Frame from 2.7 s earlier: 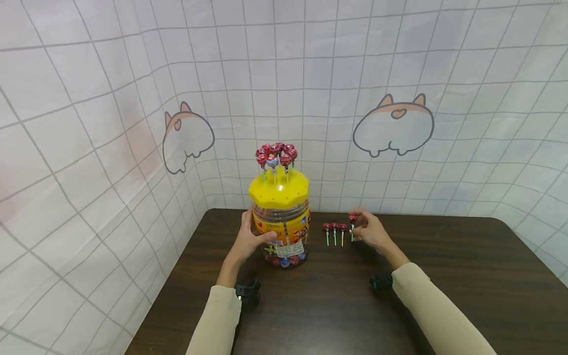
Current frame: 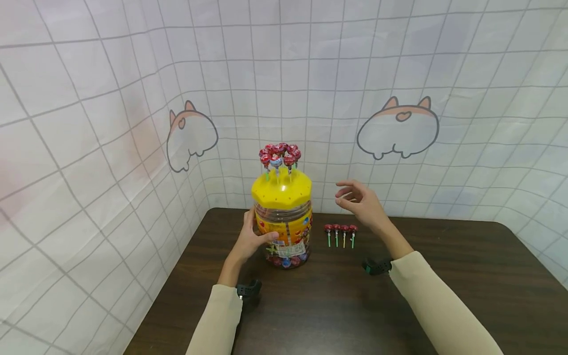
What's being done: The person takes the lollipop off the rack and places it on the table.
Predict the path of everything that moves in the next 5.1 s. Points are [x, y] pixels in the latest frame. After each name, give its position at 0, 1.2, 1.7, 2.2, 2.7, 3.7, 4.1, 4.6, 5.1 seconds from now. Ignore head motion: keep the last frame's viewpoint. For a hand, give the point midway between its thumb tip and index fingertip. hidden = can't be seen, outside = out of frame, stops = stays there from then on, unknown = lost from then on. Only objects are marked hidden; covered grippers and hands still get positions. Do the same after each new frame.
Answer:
red lollipop with yellow stick: [296, 158] [295, 157] [300, 151] [314, 163] [329, 177] [352, 207] [360, 217] [361, 226] [360, 231]
right hand: [333, 192] [295, 159] [299, 152] [311, 163] [325, 177] [348, 204] [356, 214] [356, 224] [355, 228]

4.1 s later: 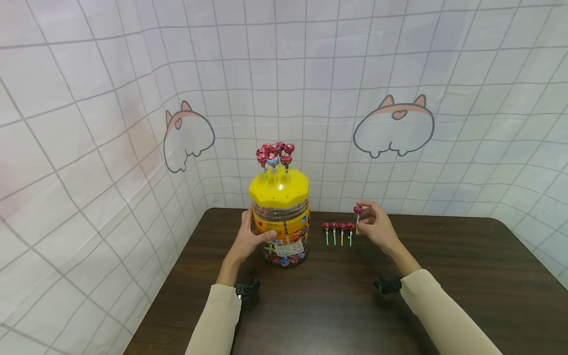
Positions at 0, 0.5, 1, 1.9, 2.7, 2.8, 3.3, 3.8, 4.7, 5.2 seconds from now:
red lollipop with yellow stick: [358, 215] [358, 224] [358, 229] stops
right hand: [353, 212] [354, 223] [353, 226] [356, 227] [356, 229] [355, 229] [355, 227] [343, 201] [285, 163] [286, 158]

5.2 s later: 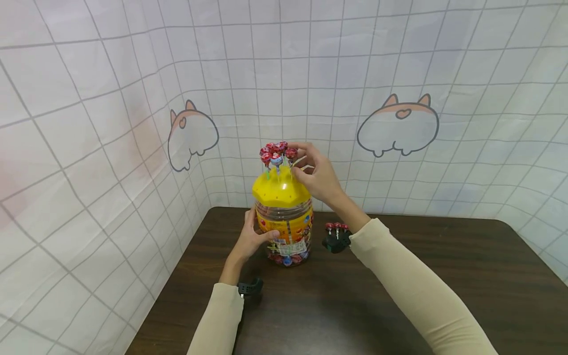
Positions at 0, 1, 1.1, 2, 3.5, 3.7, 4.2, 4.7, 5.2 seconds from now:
red lollipop with yellow stick: [291, 159] [338, 192] [341, 196] [364, 224] [372, 232] stops
right hand: [289, 158] [334, 191] [337, 195] [358, 223] [366, 228] [367, 229] [365, 228] [365, 228] [354, 199]

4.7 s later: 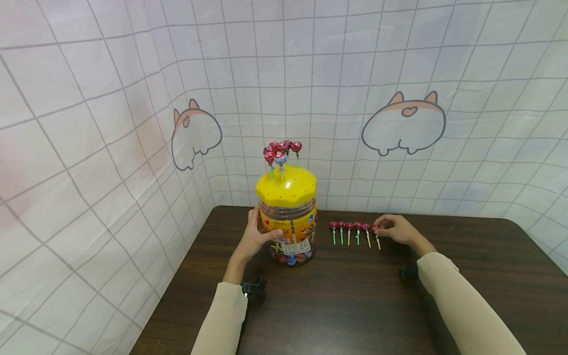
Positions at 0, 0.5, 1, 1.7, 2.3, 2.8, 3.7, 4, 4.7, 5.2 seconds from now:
blue lollipop with yellow stick: [280, 164] [280, 164] [280, 164] [280, 163] [293, 154] [319, 168] [342, 211] [342, 214] [341, 225] [337, 234]
right hand: [370, 227] [358, 199] [301, 163] [278, 164] [290, 154] [315, 169] [337, 208] [338, 212] [337, 221] [334, 231]

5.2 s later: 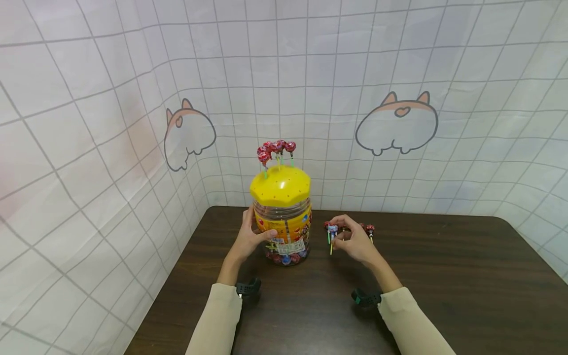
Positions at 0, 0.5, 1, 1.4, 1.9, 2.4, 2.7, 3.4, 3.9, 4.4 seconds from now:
blue lollipop with yellow stick: [332, 234] [331, 243] [331, 247] [330, 250] stops
right hand: [328, 230] [328, 240] [328, 244] [326, 245] [325, 247] [325, 247] [327, 243] [315, 200] [298, 153] [290, 149]

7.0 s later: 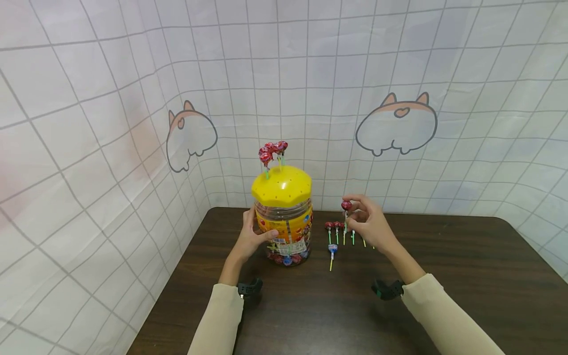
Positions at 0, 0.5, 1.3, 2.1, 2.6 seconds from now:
red lollipop with green stick: [346, 210] [346, 220] [343, 239] [341, 247] [341, 248]
right hand: [342, 209] [342, 218] [339, 238] [337, 242] [336, 244]

